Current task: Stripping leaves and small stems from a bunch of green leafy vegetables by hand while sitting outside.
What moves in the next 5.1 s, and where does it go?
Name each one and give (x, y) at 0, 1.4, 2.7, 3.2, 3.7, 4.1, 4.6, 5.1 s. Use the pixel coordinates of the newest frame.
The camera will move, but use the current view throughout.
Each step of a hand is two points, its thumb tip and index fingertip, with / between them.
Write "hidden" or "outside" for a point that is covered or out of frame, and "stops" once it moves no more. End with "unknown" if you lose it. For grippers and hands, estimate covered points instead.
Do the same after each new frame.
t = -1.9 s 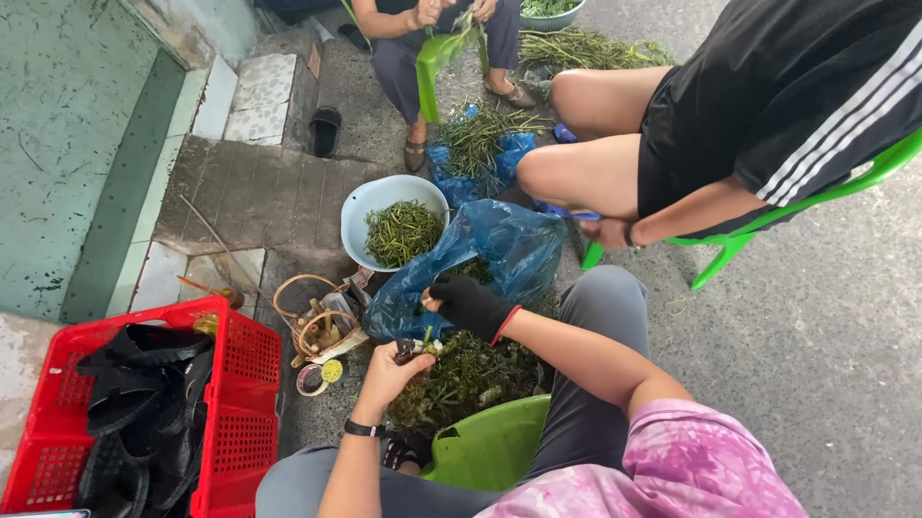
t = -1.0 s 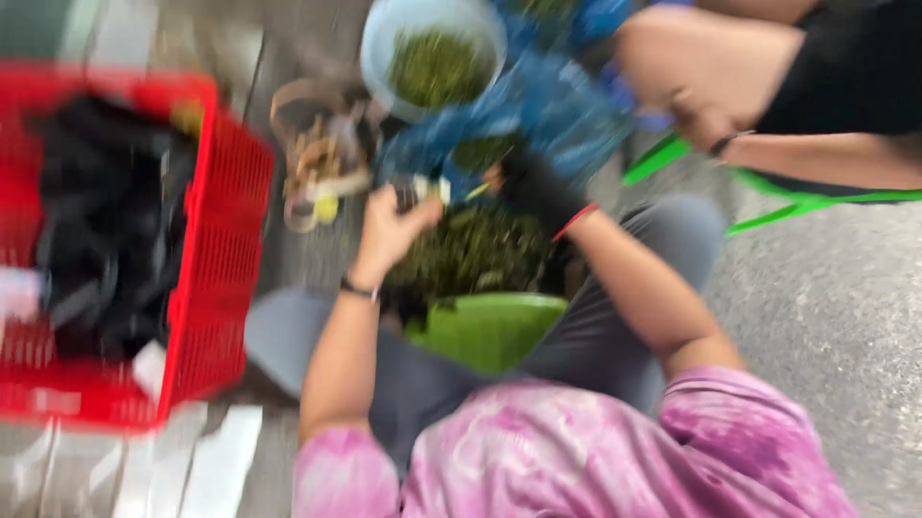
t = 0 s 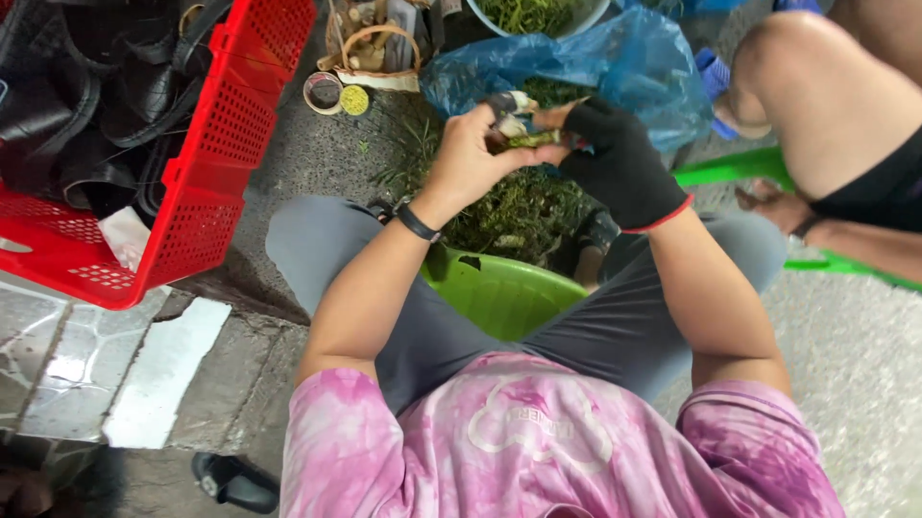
leafy green vegetable stem: (533, 140) (518, 166) (526, 149) (546, 159) (539, 168) (538, 180) (535, 180) (531, 173)
left hand: (538, 155)/(526, 110) (496, 175)/(444, 163) (513, 163)/(474, 159) (532, 171)/(511, 140) (520, 183)/(513, 160) (522, 182)/(514, 177) (523, 189)/(516, 177) (512, 181)/(503, 171)
right hand: (544, 152)/(540, 122) (731, 117)/(730, 110) outside (555, 163)/(560, 141) (552, 174)/(566, 150) (563, 172)/(577, 185) (550, 191)/(565, 186) (567, 179)/(580, 174)

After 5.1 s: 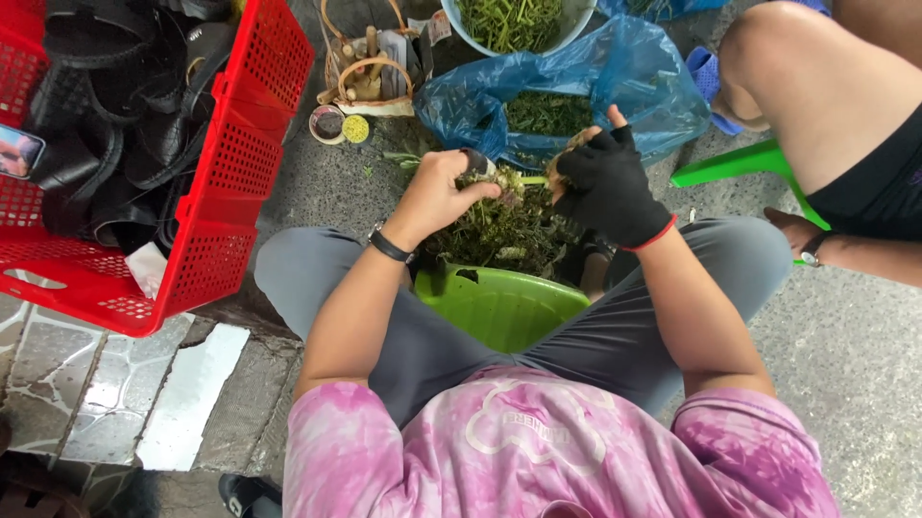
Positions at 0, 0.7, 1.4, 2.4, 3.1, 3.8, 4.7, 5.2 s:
leafy green vegetable stem: (513, 181) (509, 164) (510, 179) (465, 118) (509, 160) (501, 173) (511, 169) (512, 161)
left hand: (493, 191)/(484, 182) (491, 178)/(477, 174) (507, 189)/(498, 186) (457, 136)/(448, 130) (479, 137)/(469, 114) (513, 189)/(497, 158) (514, 175)/(503, 163) (507, 172)/(502, 152)
right hand: (551, 184)/(563, 179) (546, 162)/(553, 152) (526, 182)/(528, 174) (535, 156)/(528, 158) (532, 149)/(536, 126) (504, 187)/(515, 177) (522, 173)/(535, 181) (549, 152)/(557, 143)

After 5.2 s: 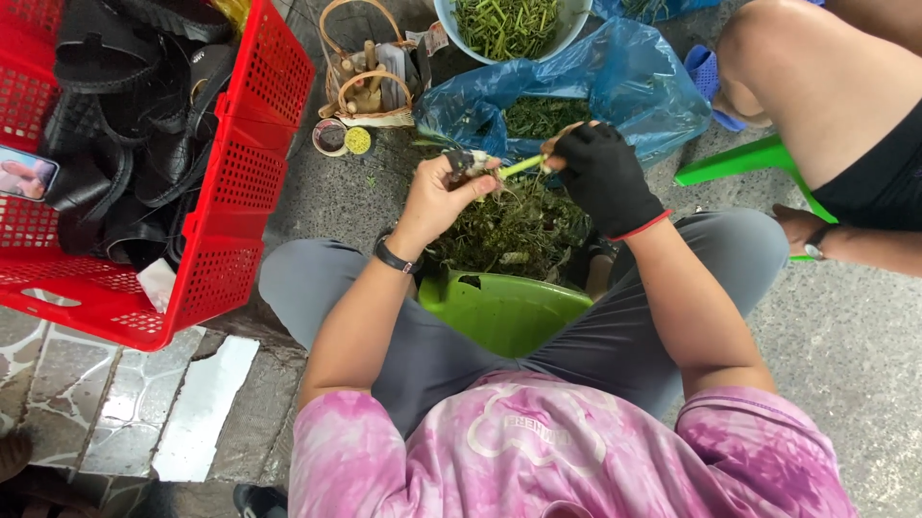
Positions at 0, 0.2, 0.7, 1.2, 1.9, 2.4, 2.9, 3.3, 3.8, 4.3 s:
leafy green vegetable stem: (507, 171) (512, 161) (489, 158) (506, 177) (497, 185) (446, 126) (495, 155) (519, 151) (516, 172) (520, 167)
left hand: (502, 182)/(496, 163) (500, 176)/(494, 157) (490, 171)/(475, 149) (510, 193)/(495, 175) (508, 186)/(498, 173) (438, 141)/(432, 119) (502, 179)/(487, 149) (478, 157)/(471, 147) (495, 189)/(481, 168) (491, 184)/(484, 178)
right hand: (544, 160)/(551, 151) (552, 140)/(551, 131) (543, 186)/(546, 156) (516, 184)/(516, 182) (589, 130)/(580, 117) (564, 37)/(565, 39) (485, 169)/(487, 143) (552, 147)/(567, 132) (546, 171)/(545, 153) (542, 169)/(548, 152)

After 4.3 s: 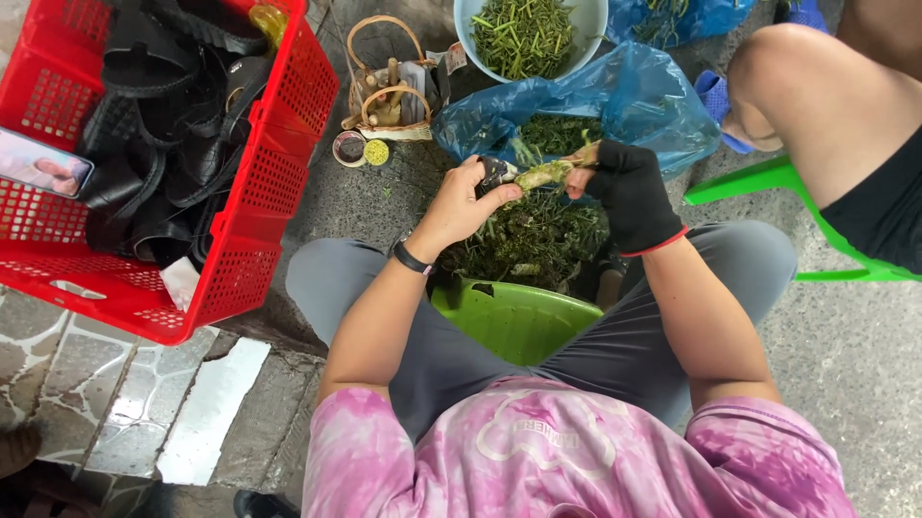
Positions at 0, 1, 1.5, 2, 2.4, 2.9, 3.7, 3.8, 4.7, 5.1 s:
leafy green vegetable stem: (540, 176) (537, 201) (535, 182) (494, 150) (531, 166) (514, 160) (507, 176) stops
left hand: (512, 191)/(505, 185) (536, 215)/(531, 199) (531, 197)/(510, 193) (490, 158)/(481, 146) (529, 181)/(531, 167) (494, 173)/(496, 162) (498, 181)/(489, 178) (497, 176)/(491, 172) (512, 182)/(509, 173) (507, 182)/(501, 175)
right hand: (562, 178)/(568, 161) (540, 228)/(542, 196) (610, 132)/(617, 157) (557, 191)/(560, 185) (529, 174)/(527, 150) (530, 182)/(529, 146) (531, 183)/(529, 159) (535, 180)/(536, 157) (514, 193)/(524, 182) (522, 181)/(526, 179)

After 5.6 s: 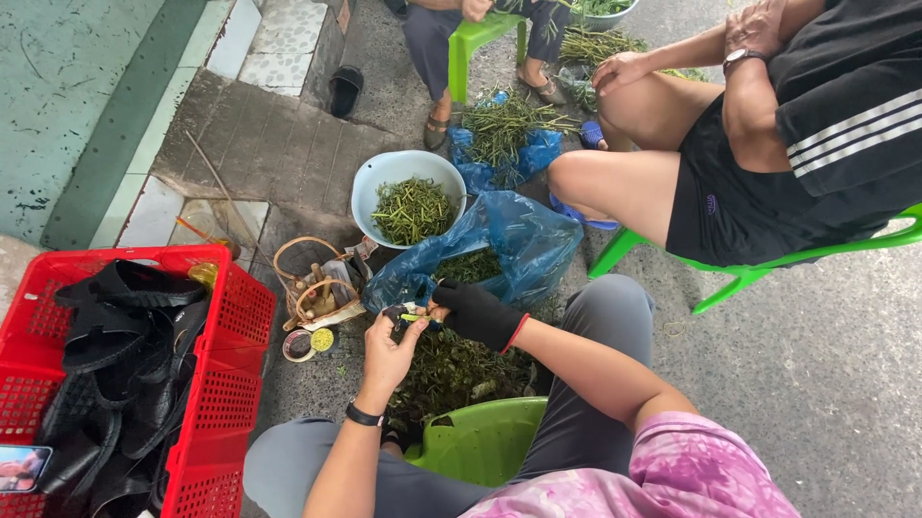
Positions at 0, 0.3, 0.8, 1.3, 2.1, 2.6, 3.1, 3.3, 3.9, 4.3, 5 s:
left hand: (422, 321)/(418, 315) (422, 321)/(418, 317) (426, 320)/(414, 318) (417, 317)/(407, 316) (397, 305)/(396, 313) (413, 308)/(411, 318) (407, 312)/(404, 306) (393, 309)/(390, 306) (415, 314)/(411, 309) (419, 316)/(412, 310) (398, 310)/(391, 307)

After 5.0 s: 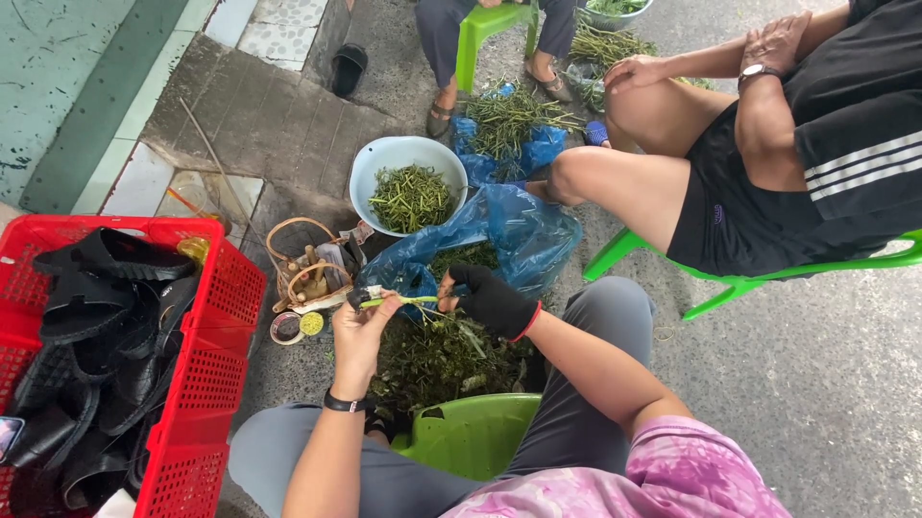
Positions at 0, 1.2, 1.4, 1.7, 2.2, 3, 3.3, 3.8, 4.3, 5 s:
leafy green vegetable stem: (409, 301) (368, 274) (371, 274) (392, 280) (421, 287) (422, 295) (422, 291) (442, 285) (390, 274) (427, 298)
left hand: (399, 298)/(392, 294) (347, 286)/(335, 281) (354, 289)/(343, 280) (381, 294)/(369, 284) (407, 300)/(397, 291) (415, 303)/(406, 295) (409, 301)/(401, 293) (421, 300)/(414, 294) (376, 286)/(369, 282) (400, 294)/(403, 290)
right hand: (437, 301)/(438, 295) (456, 283)/(455, 274) (457, 273)/(454, 264) (457, 269)/(452, 256) (460, 270)/(464, 267) (445, 284)/(441, 273) (451, 283)/(450, 277) (494, 249)/(486, 253) (462, 358)/(440, 333) (432, 300)/(428, 291)

